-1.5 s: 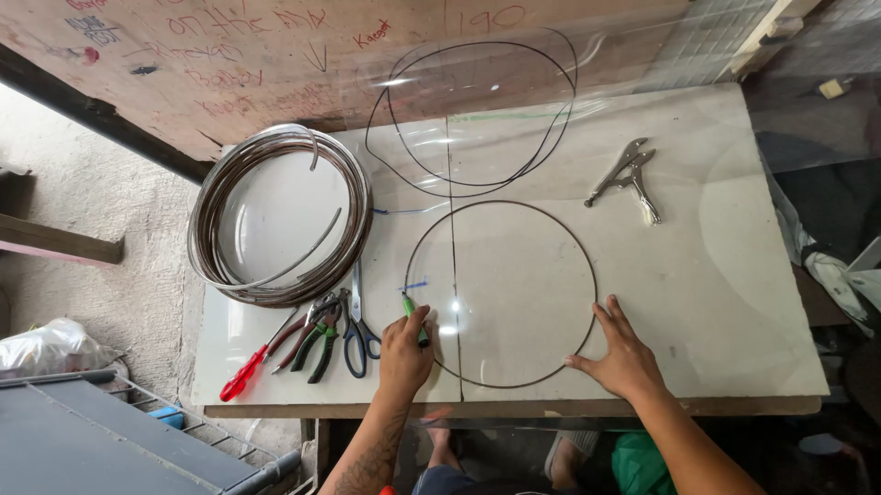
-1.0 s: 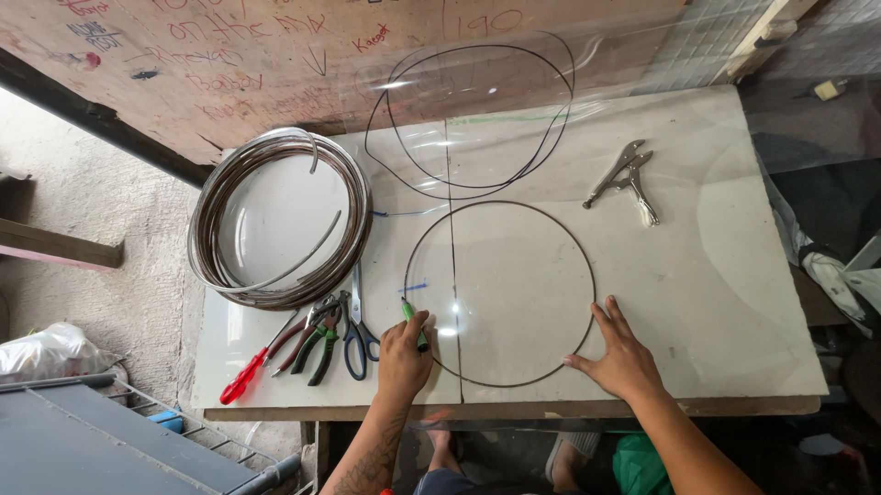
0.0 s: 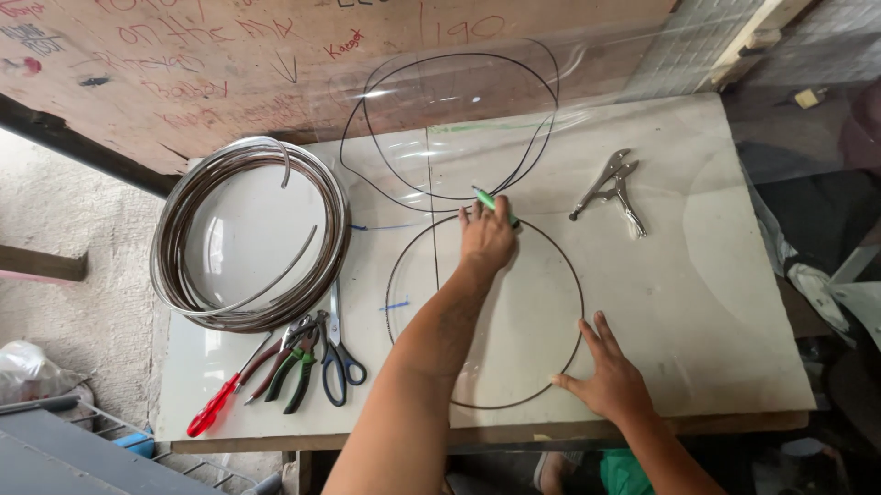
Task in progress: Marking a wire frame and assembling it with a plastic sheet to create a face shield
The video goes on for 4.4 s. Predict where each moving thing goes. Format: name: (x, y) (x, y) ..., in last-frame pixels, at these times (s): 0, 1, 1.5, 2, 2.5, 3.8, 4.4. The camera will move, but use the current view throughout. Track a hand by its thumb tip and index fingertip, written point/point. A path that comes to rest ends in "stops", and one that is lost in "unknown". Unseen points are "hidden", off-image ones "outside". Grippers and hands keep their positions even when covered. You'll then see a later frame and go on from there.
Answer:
green marker: (493, 205) (498, 165) (491, 167) (484, 165) (467, 167) (322, 357) (225, 423)
left hand: (512, 227)/(506, 211) (513, 184)/(509, 168) (514, 189)/(504, 165) (512, 187)/(492, 157) (490, 186)/(478, 162) (334, 340)/(322, 318) (238, 405)/(228, 402)

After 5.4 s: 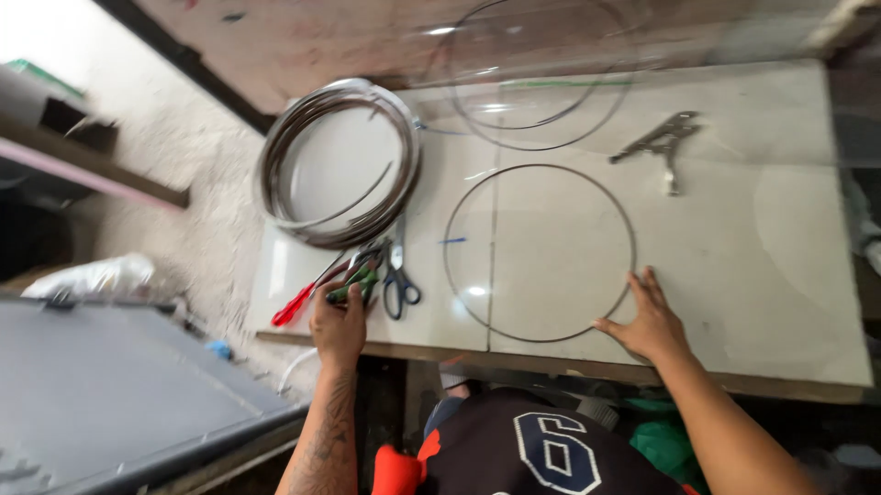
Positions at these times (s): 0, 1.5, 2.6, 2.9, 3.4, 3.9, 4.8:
green marker: (347, 290) (573, 147) (431, 223) (434, 270) (467, 319) (497, 338) (568, 318)
left hand: (353, 288)/(341, 286) (579, 158)/(568, 147) (438, 230)/(429, 221) (441, 279)/(433, 267) (469, 326)/(466, 313) (500, 343)/(499, 328) (577, 330)/(576, 311)

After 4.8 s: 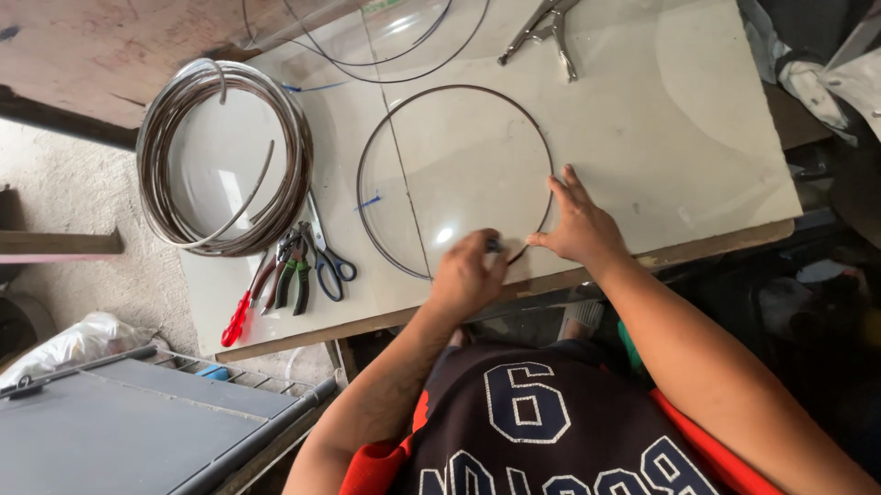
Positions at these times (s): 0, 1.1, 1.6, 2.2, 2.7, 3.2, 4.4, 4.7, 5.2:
green marker: (493, 246) (454, 255) (505, 255) (522, 251) (562, 150) (489, 121) (536, 92) (549, 106) (468, 139)
left hand: (505, 256)/(498, 236) (469, 261)/(460, 246) (509, 266)/(507, 246) (521, 263)/(521, 247) (558, 166)/(554, 153) (498, 124)/(480, 113) (536, 106)/(527, 98) (542, 117)/(540, 108) (466, 137)/(451, 127)
right hand: (527, 242)/(553, 181) (525, 280)/(515, 248) (519, 306)/(508, 275) (516, 300)/(525, 300) (520, 308)/(506, 270) (522, 309)/(505, 267) (520, 312)/(504, 265) (520, 311)/(503, 265) (500, 310)/(505, 270)

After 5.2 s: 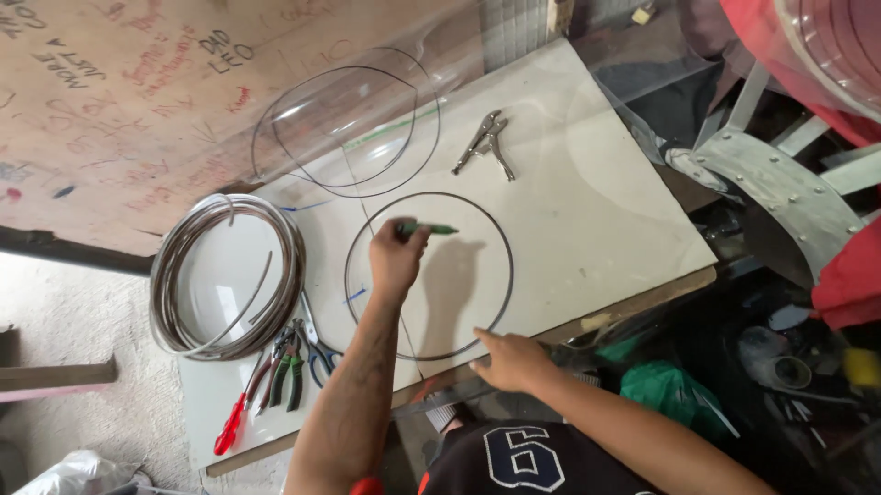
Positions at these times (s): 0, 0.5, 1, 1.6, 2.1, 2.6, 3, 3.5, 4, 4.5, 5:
green marker: (424, 228) (432, 318) (447, 326) hidden hidden (295, 370) (301, 366) (303, 380) stops
left hand: (426, 228)/(414, 222) (433, 324)/(421, 306) (449, 335)/(439, 318) (470, 376)/(471, 394) (351, 364)/(364, 393) (308, 379)/(276, 377) (334, 384)/(302, 372) (423, 388)/(400, 360) (425, 394)/(409, 364) (429, 400)/(414, 368) (435, 398)/(421, 366)
right hand: (473, 371)/(476, 336) (492, 264)/(463, 258) (461, 296)/(443, 281) (446, 331)/(432, 321) (491, 341)/(478, 346) (510, 359)/(502, 356) (522, 374)/(519, 353) (531, 335)/(532, 307) (517, 346)/(536, 350) (529, 357)/(532, 364) (522, 368)/(545, 371)

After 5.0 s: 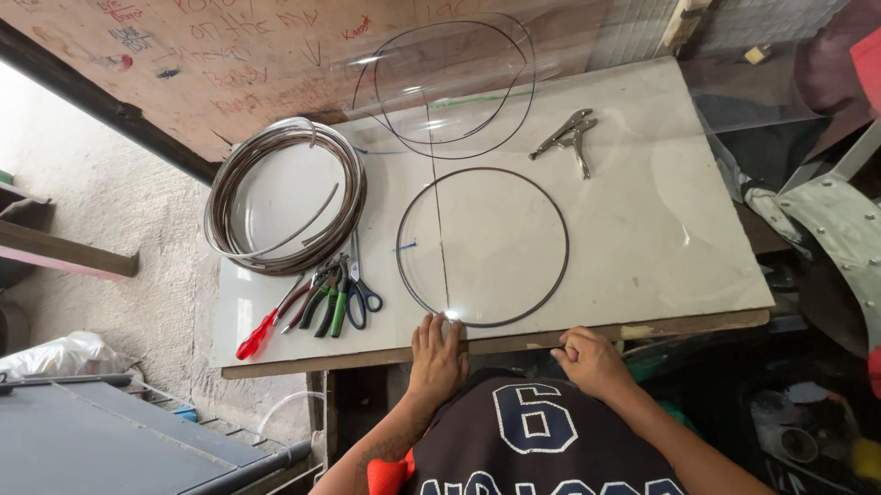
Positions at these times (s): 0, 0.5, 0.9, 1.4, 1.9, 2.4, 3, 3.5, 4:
clear plastic sheet: (540, 193) (542, 193) (541, 193) (541, 191) (539, 185) stops
left hand: (463, 359)/(458, 324) (478, 348)/(472, 315) (485, 357)/(478, 339) (470, 353)/(453, 311) (469, 335)/(449, 301) (467, 359)/(448, 324) (461, 325)/(436, 286) (456, 289)/(429, 253) (480, 309)/(468, 267)
right hand: (555, 352)/(580, 360) (558, 350)/(551, 355) (542, 360)/(537, 371) (571, 339)/(579, 300) (567, 323)/(575, 293) (568, 321)/(588, 282) (560, 289)/(575, 255) (553, 257)/(567, 225) (558, 256)/(571, 230)

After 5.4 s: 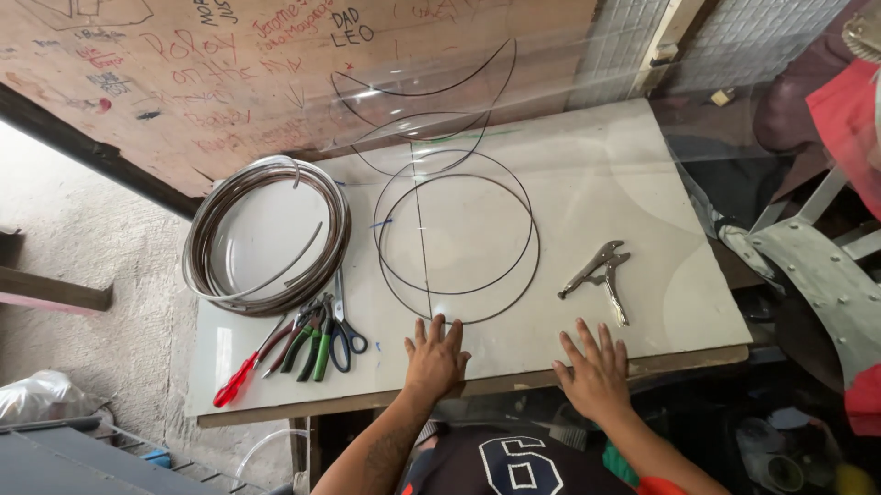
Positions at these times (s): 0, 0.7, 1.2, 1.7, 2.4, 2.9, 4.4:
clear plastic sheet: (520, 223) (520, 237) (519, 237) (517, 233) (517, 243) (514, 242) (483, 233)
left hand: (466, 355)/(458, 324) (460, 415)/(455, 378) (447, 385)/(415, 348) (444, 362)/(412, 326) (461, 373)/(446, 336) (460, 385)/(437, 349) (460, 379)/(436, 332)
right hand: (554, 364)/(562, 333) (553, 367)/(557, 340) (545, 369)/(554, 335) (539, 343)/(546, 314) (539, 340)/(546, 310) (539, 342)/(551, 309) (543, 316)/(554, 295)

